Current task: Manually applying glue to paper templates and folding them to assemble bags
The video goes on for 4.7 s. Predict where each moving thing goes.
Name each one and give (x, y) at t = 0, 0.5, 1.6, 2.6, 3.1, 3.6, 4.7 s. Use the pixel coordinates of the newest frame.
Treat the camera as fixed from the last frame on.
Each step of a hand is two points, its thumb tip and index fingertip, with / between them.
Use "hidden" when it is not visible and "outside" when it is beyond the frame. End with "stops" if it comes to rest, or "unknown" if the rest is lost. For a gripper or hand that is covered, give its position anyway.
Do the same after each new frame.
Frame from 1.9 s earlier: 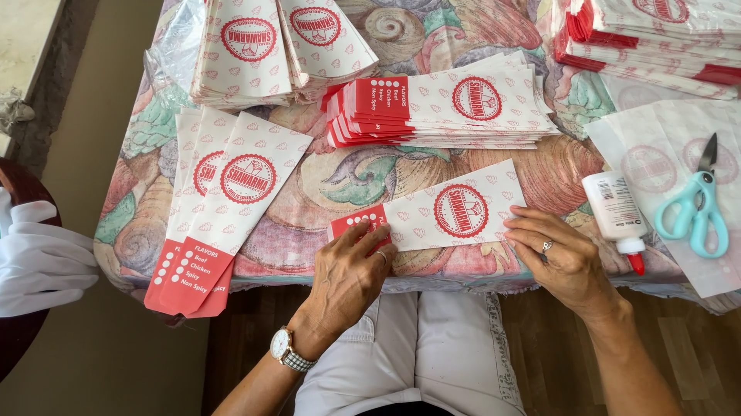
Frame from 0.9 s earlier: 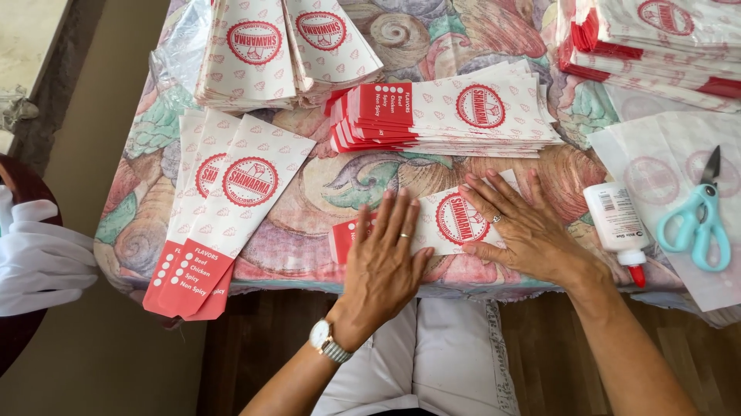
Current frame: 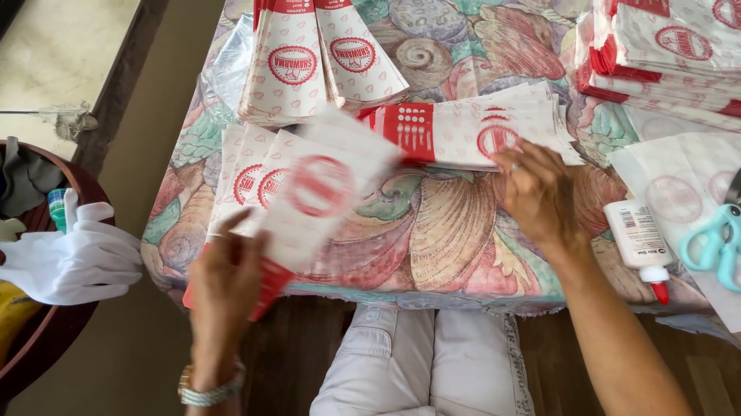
white glue bottle with red tip: (639, 240) (639, 240) (639, 240) (635, 229) (620, 247) (669, 250) (671, 243)
red and white shawarma paper bag: (303, 208) (260, 211) stops
red and white shawarma paper bag: (472, 139) (453, 232) (447, 228) (447, 227) (448, 227) (449, 226) (453, 220)
left hand: (262, 235)/(254, 214) (392, 254)/(402, 246) (394, 261)/(395, 267) (386, 258)/(393, 262) (389, 255)/(389, 265) (385, 254)/(384, 270) (400, 237)/(384, 241)
right hand: (505, 160)/(492, 155) (506, 261)/(499, 253) (519, 261)/(513, 256) (615, 241)/(653, 212) (621, 247)/(644, 229) (652, 259)/(700, 235) (656, 249)/(695, 229)

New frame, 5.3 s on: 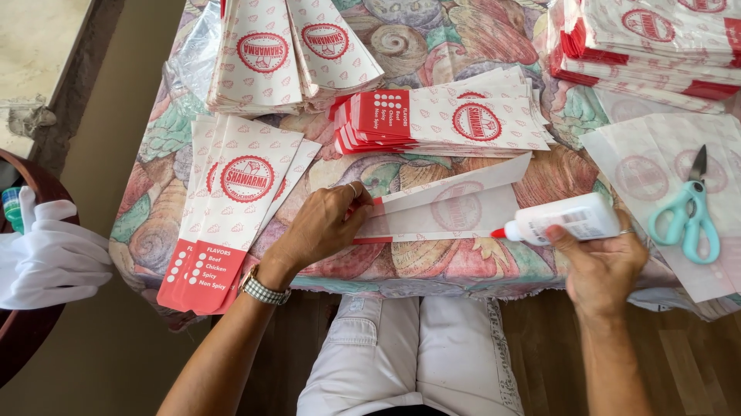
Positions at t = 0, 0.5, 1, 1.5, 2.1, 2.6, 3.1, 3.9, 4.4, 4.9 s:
white glue bottle with red tip: (560, 221) (423, 222) (563, 199) (593, 214) stops
red and white shawarma paper bag: (431, 206) (426, 195) (429, 206) (432, 210) (431, 208) (432, 208) (436, 209) (435, 213) (229, 187) (246, 207)
red and white shawarma paper bag: (450, 120) (450, 120) (450, 120) (450, 120) (450, 120) (450, 120) (450, 120) (450, 120) (448, 210) (439, 224)
left hand: (367, 206)/(360, 208) (362, 198)/(365, 200) (382, 235)/(376, 232) (384, 237)/(376, 240) (380, 237)/(378, 240) (383, 249)/(384, 237) (444, 215)/(435, 183) (440, 288)/(436, 212) (199, 207)/(185, 191) (395, 263)/(398, 246)
right hand: (551, 230)/(583, 213) (415, 237)/(437, 212) (572, 194)/(606, 192) (503, 236)/(498, 231) (500, 230)/(495, 225) (469, 229)/(464, 181) (470, 238)/(462, 176) (477, 163)/(485, 129) (473, 224)/(463, 218) (512, 249)/(505, 242)

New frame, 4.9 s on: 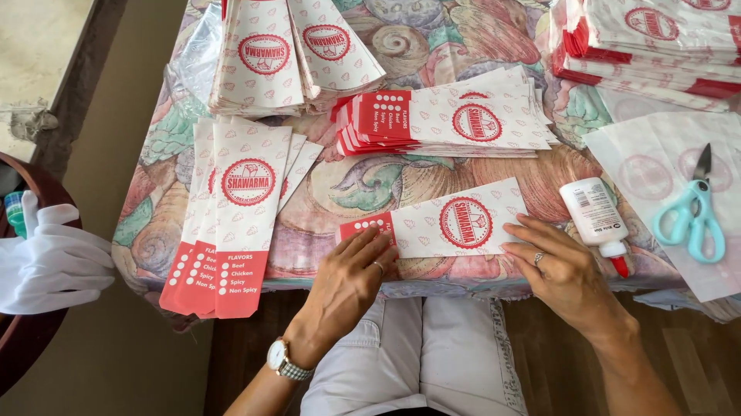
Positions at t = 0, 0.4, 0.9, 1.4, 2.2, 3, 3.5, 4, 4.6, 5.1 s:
white glue bottle with red tip: (595, 217) (593, 216) (651, 237) (581, 244) (399, 245) (605, 224) stops
red and white shawarma paper bag: (439, 228) (439, 226) (444, 221) (444, 221) (444, 209) (440, 229) (438, 227) (439, 223) (437, 245) (228, 186)
red and white shawarma paper bag: (450, 120) (450, 120) (450, 120) (450, 120) (450, 120) (450, 120) (450, 120) (450, 120) (450, 120) (440, 192)
left hand: (395, 267)/(398, 250) (386, 264)/(390, 248) (373, 229)/(371, 232) (375, 223)/(369, 223) (370, 214)/(373, 217) (389, 255)/(386, 262) (385, 273)/(393, 255) (419, 265)/(405, 240) (420, 281)/(422, 238) (207, 209)/(187, 203)
right hand: (512, 252)/(506, 245) (583, 222)/(632, 209) (636, 243)/(679, 225) (567, 253)/(607, 235) (393, 258)/(417, 235) (565, 224)/(557, 224) (464, 231)/(453, 212) (457, 250)/(458, 198) (513, 170)/(522, 149) (470, 210)/(470, 199)

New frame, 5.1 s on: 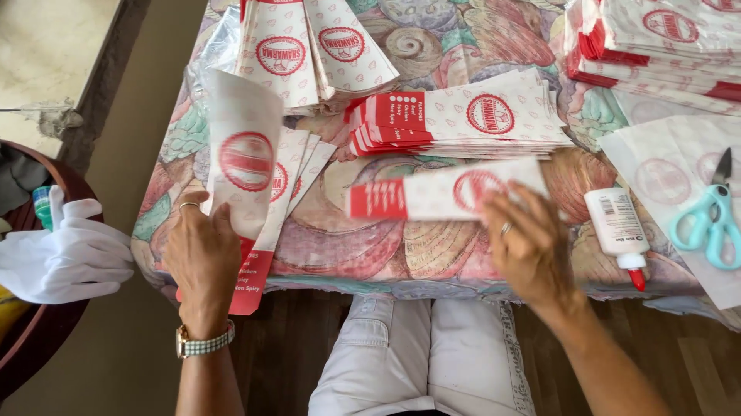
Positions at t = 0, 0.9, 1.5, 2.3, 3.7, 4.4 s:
white glue bottle with red tip: (617, 228) (617, 228) (617, 228) (617, 228) (641, 248) (511, 242)
red and white shawarma paper bag: (243, 185) (279, 214) stops
red and white shawarma paper bag: (453, 194) (448, 225) (448, 225) (447, 225) (449, 222) (448, 215)
left hand: (224, 207)/(204, 201) (388, 253)/(381, 245) (372, 263)/(375, 259) (369, 244)/(351, 206) (390, 220)/(385, 216) (381, 210)/(378, 216)
right hand: (482, 212)/(483, 201) (515, 253)/(508, 246) (490, 251)/(501, 185) (496, 254)/(502, 182) (629, 252)/(669, 238) (497, 253)/(530, 234)

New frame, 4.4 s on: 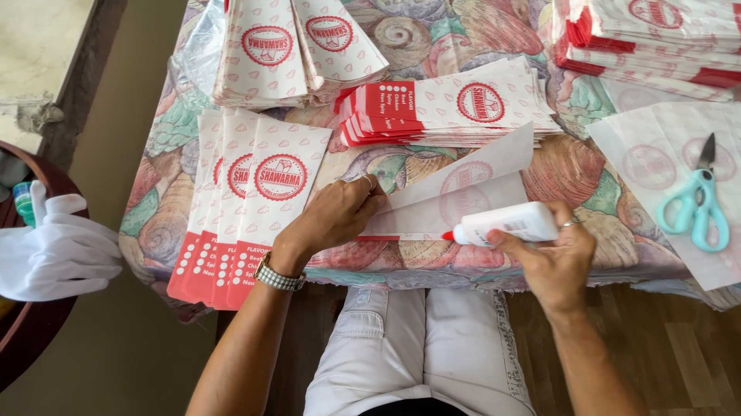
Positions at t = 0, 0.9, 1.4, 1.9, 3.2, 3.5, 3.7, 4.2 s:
white glue bottle with red tip: (504, 225) (572, 205) (592, 210) (592, 210) (592, 210) (592, 210) (588, 211) (659, 205)
red and white shawarma paper bag: (441, 201) (441, 209) (440, 211) (439, 212) (260, 203) (261, 209) stops
red and white shawarma paper bag: (455, 104) (455, 104) (455, 104) (455, 104) (436, 209) stops
left hand: (375, 197)/(371, 204) (393, 232)/(393, 222) (394, 238)/(399, 236) (356, 259)/(343, 262) (231, 214)/(207, 197) (391, 242)/(391, 226) (388, 234)/(387, 232) (375, 221)/(369, 228)
right hand: (491, 238)/(523, 218) (585, 196)/(627, 187) (511, 205)/(508, 186) (457, 232)/(460, 178) (468, 236)/(463, 227) (504, 235)/(500, 227) (588, 213)/(634, 181) (658, 215)/(695, 197)

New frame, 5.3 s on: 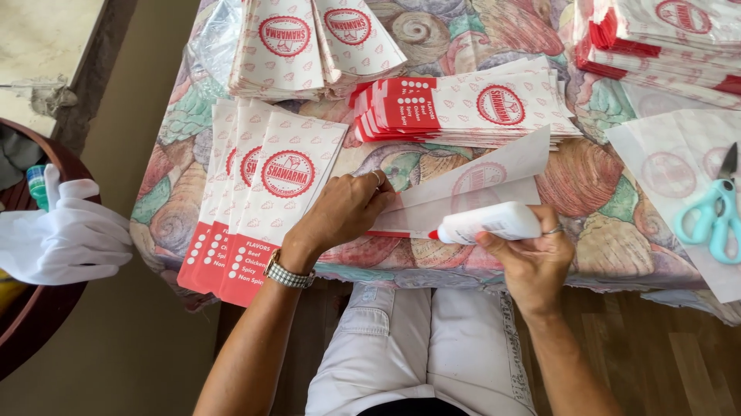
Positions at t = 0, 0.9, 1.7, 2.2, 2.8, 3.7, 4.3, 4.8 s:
white glue bottle with red tip: (487, 224) (611, 210) (615, 217) (615, 217) (615, 217) (615, 217) (663, 195) (620, 195)
red and white shawarma paper bag: (454, 200) (448, 210) (453, 212) (454, 211) (434, 246) (263, 196) stops
red and white shawarma paper bag: (475, 107) (475, 107) (475, 107) (475, 107) (477, 111) (457, 211) (452, 195) (453, 190)
left hand: (383, 194)/(381, 199) (405, 235)/(402, 233) (359, 268)/(370, 232) (435, 238)/(397, 184) (395, 263)/(390, 260) (412, 234)/(410, 223) (394, 199)/(392, 207) (389, 189)/(384, 190)
right hand: (482, 236)/(513, 219) (625, 190)/(652, 194) (481, 231)/(480, 185) (484, 237)/(499, 178) (494, 147)/(494, 123) (540, 232)/(541, 218) (652, 204)/(677, 183) (609, 203)/(652, 195)

